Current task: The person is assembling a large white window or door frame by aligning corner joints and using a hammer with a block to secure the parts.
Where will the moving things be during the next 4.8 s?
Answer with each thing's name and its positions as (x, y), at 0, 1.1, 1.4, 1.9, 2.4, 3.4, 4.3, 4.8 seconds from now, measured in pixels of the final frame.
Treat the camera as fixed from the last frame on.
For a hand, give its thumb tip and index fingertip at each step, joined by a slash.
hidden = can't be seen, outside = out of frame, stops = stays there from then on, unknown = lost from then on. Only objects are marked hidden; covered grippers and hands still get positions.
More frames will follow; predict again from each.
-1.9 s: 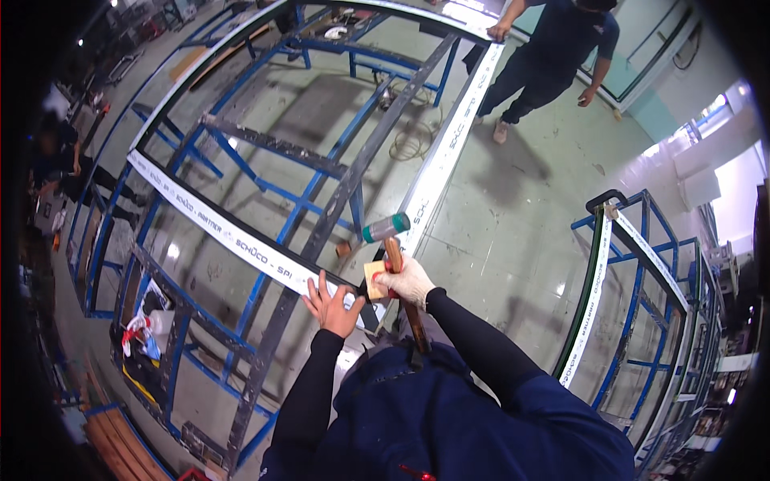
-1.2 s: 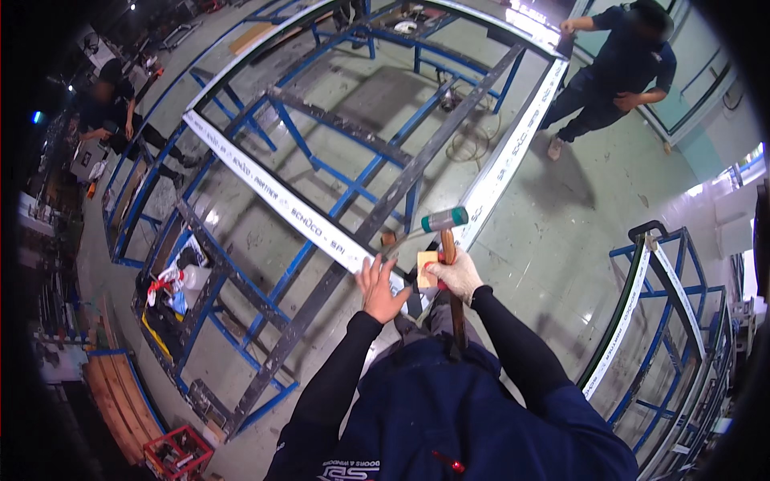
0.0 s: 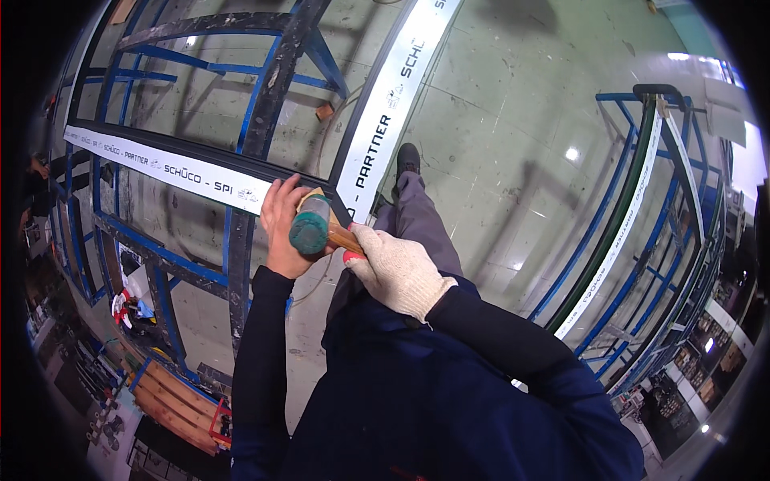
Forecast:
green-headed mallet with wooden handle: (337, 236) (356, 243) (348, 237) (307, 334) (365, 230) (454, 163) (440, 177) (417, 161)
small wooden block: (313, 200) (317, 201) (313, 201) (318, 218) (308, 212) (438, 250) (430, 260) (413, 256)
left hand: (339, 247)/(308, 192) (341, 240)/(316, 192) (338, 245)/(317, 193) (335, 241)/(311, 193) (337, 239)/(313, 192) (370, 229)/(327, 193) (344, 200)/(327, 192) (421, 288)/(401, 225)
right hand: (353, 265)/(357, 231) (402, 281)/(414, 260) (395, 276)/(409, 261) (387, 342)/(376, 306) (412, 262)/(424, 255) (431, 256)/(451, 226) (428, 263)/(448, 239) (411, 262)/(431, 229)

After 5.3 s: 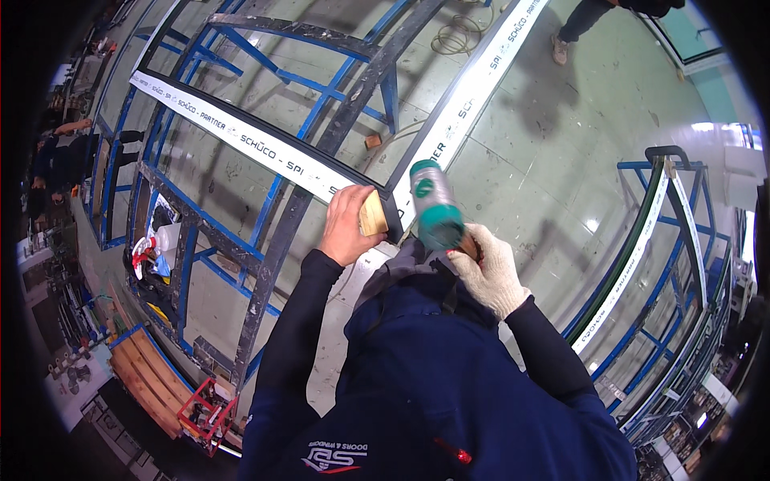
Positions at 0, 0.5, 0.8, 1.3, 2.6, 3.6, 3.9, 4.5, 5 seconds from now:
green-headed mallet with wooden handle: (455, 231) (385, 226) (387, 225) (391, 212) (407, 210) (407, 206) (409, 204) (421, 194) (410, 170)
left hand: (381, 236)/(371, 189) (373, 240)/(370, 191) (375, 241)/(370, 192) (379, 237)/(372, 189) (390, 229)/(373, 181) (385, 212)/(385, 206) (386, 213)/(386, 208) (388, 213)/(387, 211) (377, 216)/(378, 216)
right hand: (452, 253)/(458, 228) (404, 256)/(415, 246) (407, 257)/(416, 247) (412, 241)/(427, 244) (420, 230)/(437, 226) (419, 227)/(437, 226) (419, 230)/(433, 228) (434, 218)/(440, 230) (397, 224)/(418, 200)

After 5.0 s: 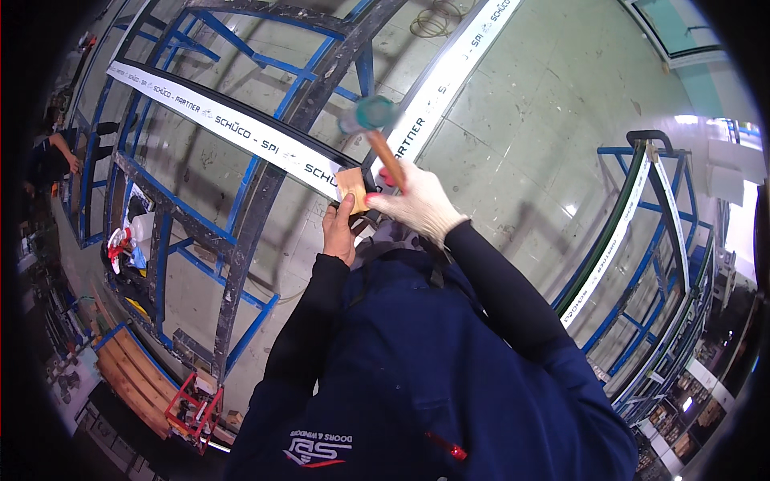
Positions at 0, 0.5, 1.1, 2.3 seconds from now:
green-headed mallet with wooden handle: (381, 148) (342, 136) (497, 88) (468, 87)
small wooden block: (353, 190) (358, 197) (475, 128) (454, 140)
left hand: (349, 197)/(350, 198) (339, 195)/(352, 195) (365, 190)/(352, 195) (356, 184)/(326, 197)
right hand: (369, 203)/(390, 178) (347, 181)/(358, 158) (479, 115)/(487, 108) (457, 123)/(461, 111)

